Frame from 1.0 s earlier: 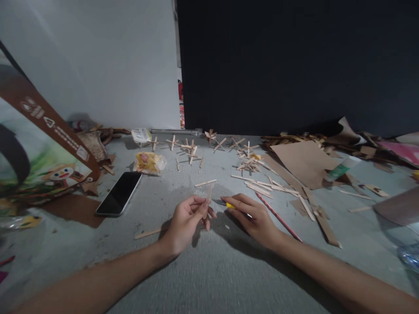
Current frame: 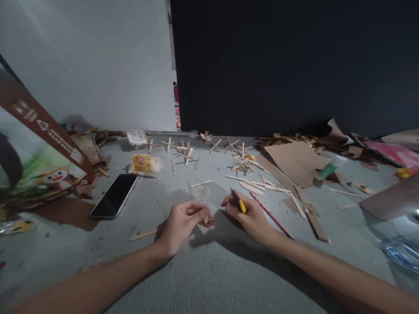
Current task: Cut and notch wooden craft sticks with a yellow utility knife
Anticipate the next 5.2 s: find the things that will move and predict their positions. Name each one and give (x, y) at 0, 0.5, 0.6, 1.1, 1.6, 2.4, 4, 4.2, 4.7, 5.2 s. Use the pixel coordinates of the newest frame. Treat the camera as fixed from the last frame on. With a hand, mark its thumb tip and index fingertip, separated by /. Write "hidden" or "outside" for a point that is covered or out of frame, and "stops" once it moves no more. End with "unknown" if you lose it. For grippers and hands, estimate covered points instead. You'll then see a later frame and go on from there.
yellow and black utility knife: (240, 204) (236, 206) (236, 206) (236, 208) (235, 213) (233, 217) hidden (235, 204) (224, 219) (223, 220)
notched wooden craft stick: (206, 218) (212, 213) (212, 213) (215, 214) (216, 212) (219, 213) (206, 199) (201, 197) stops
left hand: (213, 208)/(207, 212) (219, 216)/(213, 219) (220, 216)/(213, 221) (221, 218)/(215, 222) (221, 219)/(217, 224) (221, 219)/(217, 223) (212, 207)/(210, 209) (208, 203)/(203, 203) (209, 209)/(202, 212) (211, 208)/(202, 210)
right hand: (223, 206)/(224, 210) (216, 212)/(213, 214) (215, 211)/(214, 216) (215, 214)/(217, 218) (217, 213)/(218, 219) (219, 215)/(220, 222) unknown

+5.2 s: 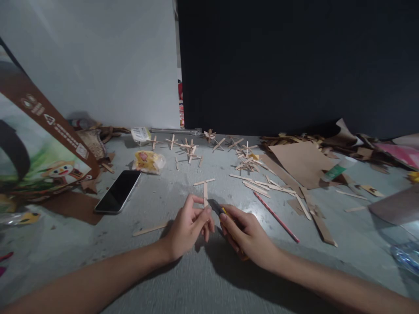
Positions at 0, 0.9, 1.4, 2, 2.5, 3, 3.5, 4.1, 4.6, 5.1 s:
yellow and black utility knife: (227, 219) (229, 227) (230, 227) (230, 227) (234, 226) (239, 208) (239, 207) (236, 208) (235, 208) (232, 210)
notched wooden craft stick: (206, 197) (207, 197) (209, 195) (209, 196) (211, 198) (219, 205) (220, 210) (217, 215) (218, 217) (216, 221)
left hand: (215, 206)/(205, 208) (215, 205)/(207, 205) (214, 204)/(205, 208) (214, 203)/(205, 208) (214, 203)/(206, 207) (220, 211)/(212, 215) (222, 220)/(215, 223) (222, 220)/(212, 224) (224, 224)/(211, 225) (224, 225)/(212, 229)
right hand: (220, 214)/(224, 230) (220, 210)/(224, 224) (220, 209)/(223, 224) (220, 210)/(224, 224) (222, 210)/(219, 219) (221, 207)/(224, 211) (216, 211)/(224, 219) stops

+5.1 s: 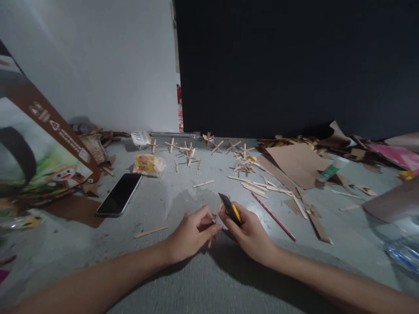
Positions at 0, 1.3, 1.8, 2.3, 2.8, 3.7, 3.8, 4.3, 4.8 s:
yellow and black utility knife: (231, 210) (230, 208) (221, 223) (250, 240) (247, 237) (248, 233) (245, 233) (241, 234) (241, 235)
notched wooden craft stick: (216, 222) (203, 198) (197, 192) (204, 196) (206, 200) (205, 199) (205, 198) (209, 202) (210, 202)
left hand: (223, 225)/(212, 229) (208, 199)/(201, 204) (205, 195)/(206, 202) (208, 201)/(206, 208) (210, 207)/(209, 208) (209, 202)/(207, 207) (209, 201)/(208, 203) (211, 206)/(211, 204) (211, 208)/(211, 205)
right hand: (220, 214)/(222, 221) (227, 203)/(224, 198) (227, 230)/(210, 210) (225, 229)/(228, 225) (227, 222)/(215, 210) (230, 223)/(226, 212) (229, 224)/(224, 212) (226, 227)/(216, 214) (225, 229)/(215, 215)

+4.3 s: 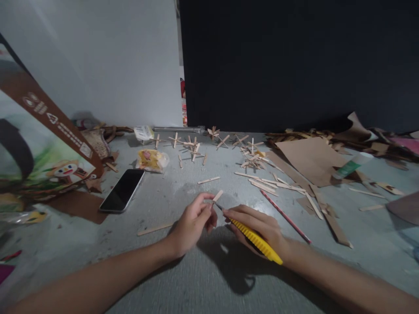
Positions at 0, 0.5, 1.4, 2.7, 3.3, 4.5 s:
yellow and black utility knife: (251, 235) (250, 236) (251, 228) (231, 219) (233, 210) (234, 207)
left hand: (218, 204)/(217, 202) (218, 206)/(217, 203) (216, 202)/(216, 201) (212, 195)/(208, 200) (213, 197)/(212, 210) (217, 205)/(218, 218)
right hand: (233, 226)/(223, 213) (233, 228)/(222, 214) (231, 221)/(220, 209) (228, 224)/(223, 218) (235, 214)/(220, 197) (238, 210)/(224, 194)

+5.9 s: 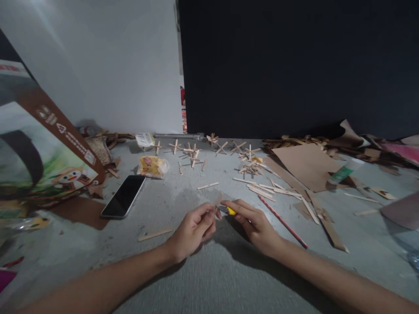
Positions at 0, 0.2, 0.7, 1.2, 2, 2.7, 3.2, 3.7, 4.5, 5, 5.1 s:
yellow and black utility knife: (233, 212) (231, 210) (233, 211) (232, 210) (232, 211) (233, 209) (239, 207) (233, 233) (253, 264) stops
notched wooden craft stick: (217, 206) (229, 218) (212, 206) (216, 208) (213, 200) (213, 200) (212, 200) (199, 195) (200, 195) stops
wooden craft stick: (208, 186) (208, 186) (208, 186) (208, 186) (208, 186) (208, 186) (208, 186) (208, 186) (208, 191) (211, 204) (211, 205)
left hand: (217, 210)/(219, 222) (224, 223)/(226, 235) (214, 206)/(215, 218) (217, 212)/(218, 225) (212, 208)/(216, 217) (213, 208)/(215, 212) (212, 207)/(208, 212) (204, 199)/(198, 204) (207, 200)/(202, 198) (208, 203)/(206, 194) (208, 203)/(206, 195)
right hand: (235, 213)/(218, 204) (234, 210)/(219, 201) (238, 212)/(222, 205) (236, 211)/(220, 204) (236, 213)/(219, 205) (237, 212)/(223, 203) (234, 210)/(230, 207) (226, 217)/(231, 229) (211, 190)/(211, 188) (207, 201)/(209, 213) (207, 201)/(209, 213)

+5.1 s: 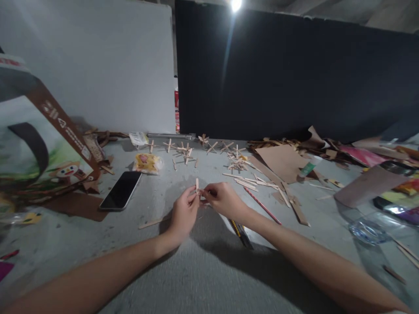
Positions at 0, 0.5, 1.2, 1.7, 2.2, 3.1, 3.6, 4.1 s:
wooden craft stick: (206, 192) (206, 194) (205, 194) (205, 196) (205, 195) (215, 185) (211, 193) (214, 194)
right hand: (201, 192)/(203, 202) (203, 195)/(206, 207) (205, 199)/(208, 209) (206, 201)/(206, 211) (206, 202)/(210, 210) (216, 187)/(216, 195) (213, 188)/(213, 195) (217, 186)/(210, 189)

